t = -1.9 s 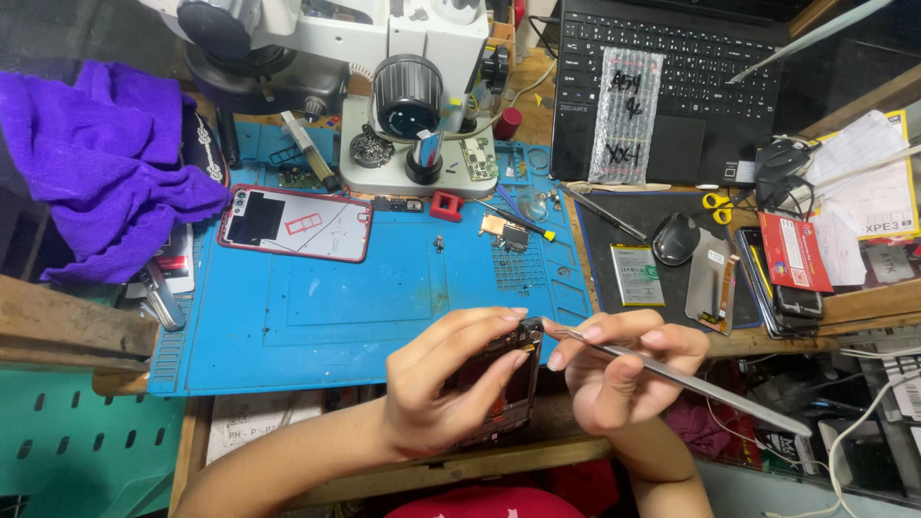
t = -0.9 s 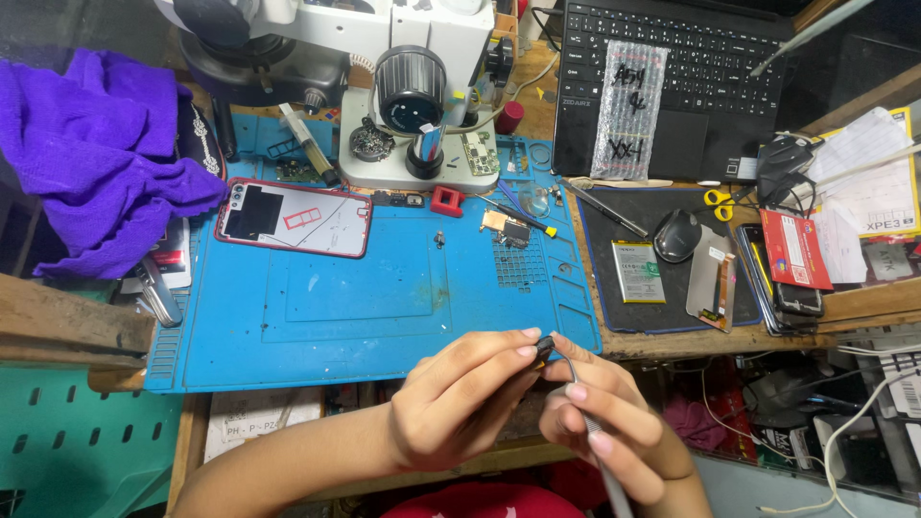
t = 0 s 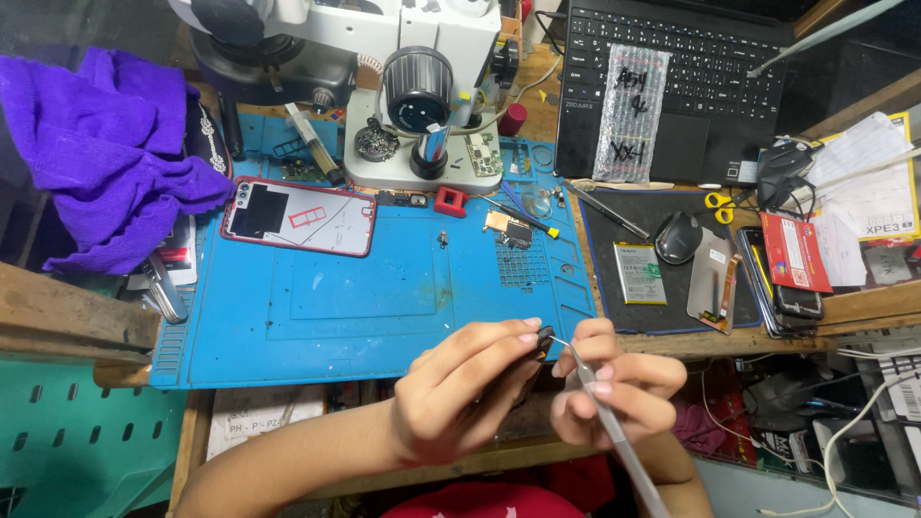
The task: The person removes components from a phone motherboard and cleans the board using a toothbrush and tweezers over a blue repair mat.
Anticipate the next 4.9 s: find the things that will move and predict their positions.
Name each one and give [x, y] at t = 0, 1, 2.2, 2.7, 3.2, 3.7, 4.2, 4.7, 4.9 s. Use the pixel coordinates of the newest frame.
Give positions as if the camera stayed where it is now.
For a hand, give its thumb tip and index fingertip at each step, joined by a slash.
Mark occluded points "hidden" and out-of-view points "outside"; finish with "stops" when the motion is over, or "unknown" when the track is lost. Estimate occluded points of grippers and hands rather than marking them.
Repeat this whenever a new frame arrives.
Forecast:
opened phone frame with orange flex cable: [507, 386] [465, 381] [465, 380] [465, 382] [465, 382] [463, 381] stops
curved metal tweezers: [612, 429] [569, 373] [520, 397] [525, 397] [520, 403] [510, 401] [521, 400] [584, 376] [572, 379]
left hand: [530, 362]/[525, 333] [475, 339]/[470, 313] [471, 337]/[462, 308] [474, 339]/[459, 303] stops
right hand: [554, 393]/[597, 387] [528, 342]/[544, 337] [493, 353]/[504, 353] [493, 351]/[507, 354] [494, 355]/[503, 354] [490, 353]/[495, 348] [494, 353]/[503, 349] [531, 347]/[537, 336] [518, 359]/[520, 345]

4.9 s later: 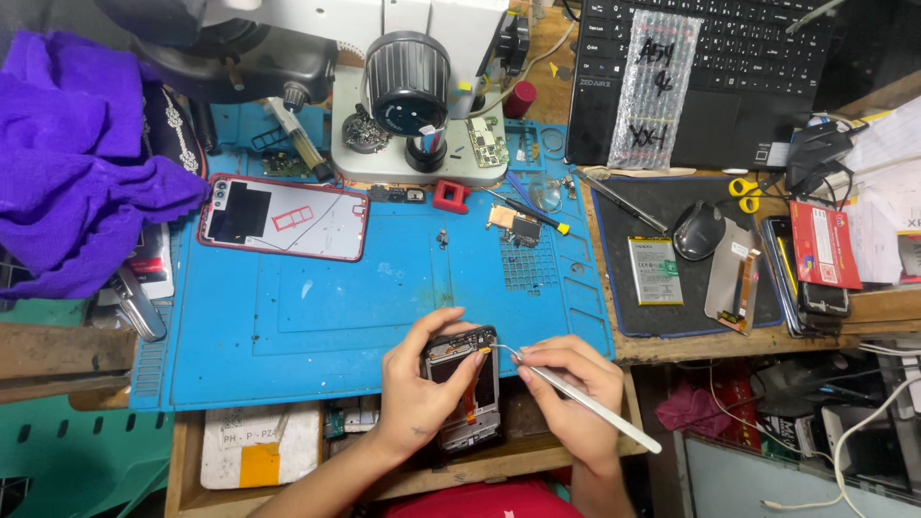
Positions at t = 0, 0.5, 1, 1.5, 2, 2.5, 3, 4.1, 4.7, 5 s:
curved metal tweezers: [581, 397] [558, 427] [557, 421] [569, 412] [557, 413] [524, 398] [522, 388] [516, 400] stops
left hand: [478, 354]/[460, 310] [476, 354]/[461, 311] [473, 353]/[461, 312] [462, 347]/[460, 313] [451, 338]/[454, 305] [446, 331]/[445, 294] [446, 333]/[445, 294] [437, 328]/[448, 300] stops
right hand: [524, 371]/[526, 358] [516, 375]/[519, 363] [514, 374]/[517, 361] [522, 369]/[527, 364] [509, 374]/[517, 365] [477, 362]/[481, 355] [476, 353]/[481, 350] [471, 356]/[473, 355] stops

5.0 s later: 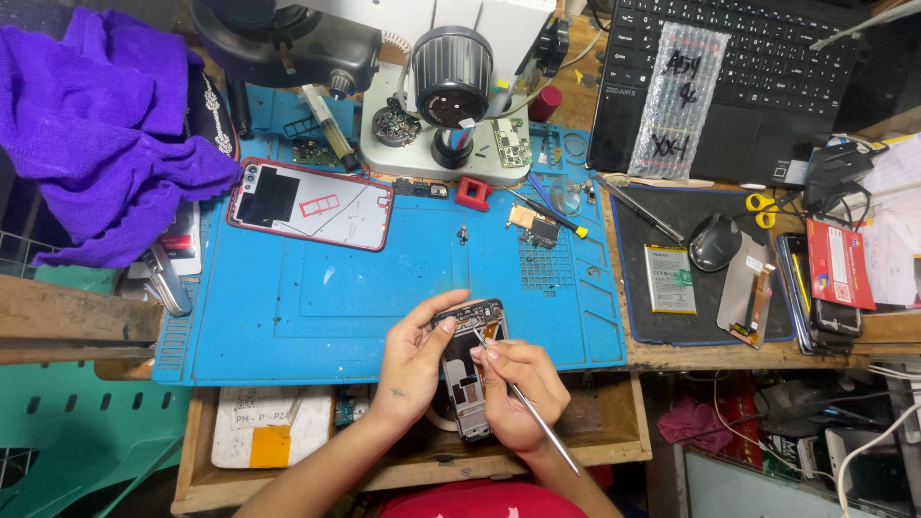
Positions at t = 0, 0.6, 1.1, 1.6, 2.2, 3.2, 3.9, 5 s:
opened phone frame with orange flex cable: [471, 371] [479, 373] [494, 411] [518, 426] [519, 389] [510, 370] [510, 372] [509, 378]
curved metal tweezers: [527, 401] [595, 382] [639, 414] [665, 417] [580, 461] [556, 461] [547, 461] [549, 471]
left hand: [454, 322]/[467, 295] [459, 326]/[469, 292] [472, 331]/[486, 289] [505, 351]/[522, 300] [502, 389]/[530, 347] [503, 390]/[509, 375] stops
right hand: [484, 354]/[489, 352] [548, 337]/[568, 324] [588, 360]/[647, 352] [622, 377]/[617, 346] [548, 375]/[572, 368] [551, 365]/[565, 370] [560, 370]/[569, 369] [532, 371]/[551, 372]

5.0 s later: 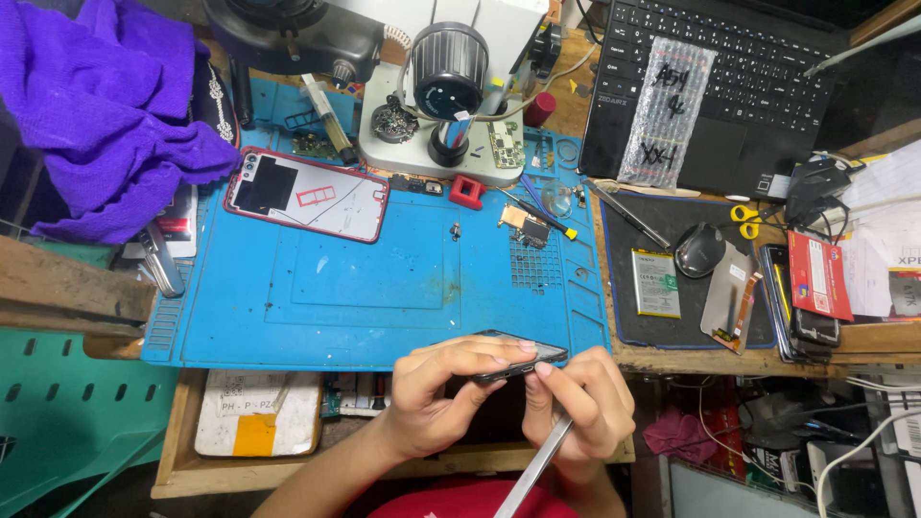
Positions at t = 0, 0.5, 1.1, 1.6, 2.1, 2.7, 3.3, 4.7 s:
opened phone frame with orange flex cable: [504, 367] [505, 370] [498, 367] [515, 379] [520, 382] [519, 388] [512, 388] [522, 377]
curved metal tweezers: [541, 458] [539, 458] [542, 442] [562, 409] [560, 406] [546, 404] [533, 392] [552, 372]
left hand: [503, 379]/[502, 360] [502, 377]/[503, 362] [471, 352]/[477, 339] [483, 338]/[483, 313] [471, 354]/[489, 314] [467, 347]/[488, 316] [474, 347]/[483, 312] [495, 337]/[493, 311]
right hand: [526, 361]/[545, 361] [526, 358]/[548, 356] [519, 356]/[552, 329] [533, 340]/[543, 355] [531, 342]/[541, 355] [520, 350]/[532, 357] [515, 345]/[529, 358] [525, 332]/[536, 346]

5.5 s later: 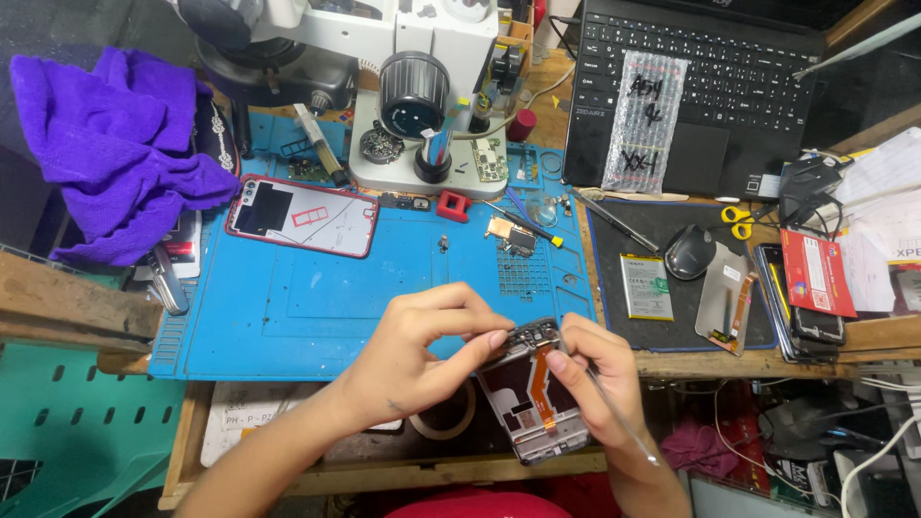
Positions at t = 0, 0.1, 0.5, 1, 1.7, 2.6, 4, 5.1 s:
opened phone frame with orange flex cable: [532, 391] [537, 390] [483, 328] [457, 367] [497, 387] [498, 395] [478, 418] [483, 387]
curved metal tweezers: [612, 407] [642, 415] [563, 278] [637, 245] [703, 340] [714, 349] [681, 294] [692, 344]
left hand: [500, 340]/[515, 329] [514, 358]/[527, 318] [485, 288]/[488, 292] [478, 341]/[479, 339] [513, 399]/[519, 391] [515, 408]/[523, 393] [519, 387]/[518, 388] [508, 386]/[517, 360]
right hand: [548, 352]/[565, 371] [561, 356]/[563, 370] [518, 297]/[527, 296] [629, 241]/[588, 248] [685, 353]/[638, 345] [689, 364]/[636, 356] [673, 303]/[623, 322] [661, 358]/[609, 355]

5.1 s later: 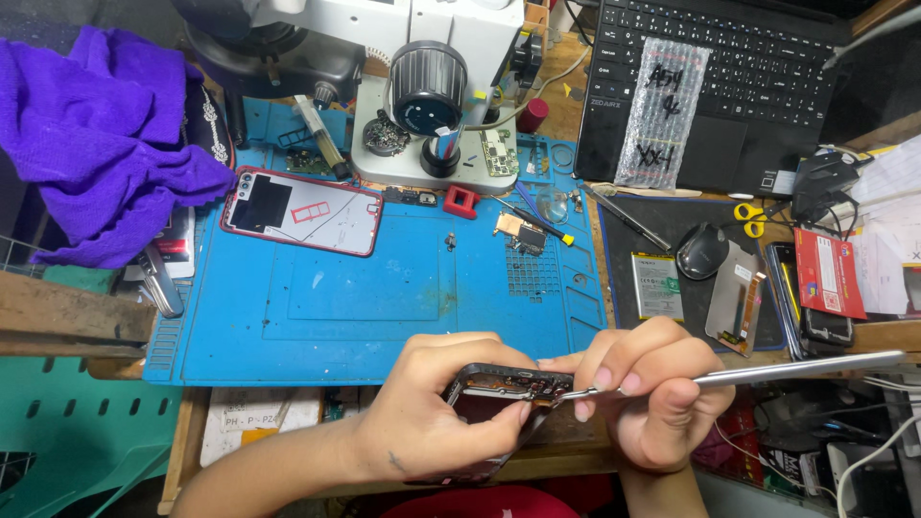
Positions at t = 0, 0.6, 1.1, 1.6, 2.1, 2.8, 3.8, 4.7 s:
opened phone frame with orange flex cable: [497, 410] [503, 407] [499, 413] [503, 403] [493, 406] [494, 389] [501, 378] [503, 365]
curved metal tweezers: [727, 377] [732, 387] [738, 386] [738, 398] [745, 408] [724, 378] [702, 410] [689, 417]
left hand: [523, 409]/[533, 382] [534, 430]/[541, 390] [539, 418]/[541, 387] [540, 418]/[539, 387] [538, 396]/[535, 369] [537, 375]/[530, 343] [536, 373]/[533, 343] [530, 357]/[526, 325]
right hand: [694, 392]/[633, 381] [698, 405]/[637, 391] [696, 400]/[635, 388] [726, 413]/[671, 383] [712, 414]/[679, 372] [654, 386]/[688, 355] [613, 397]/[659, 372] [599, 395]/[648, 380]

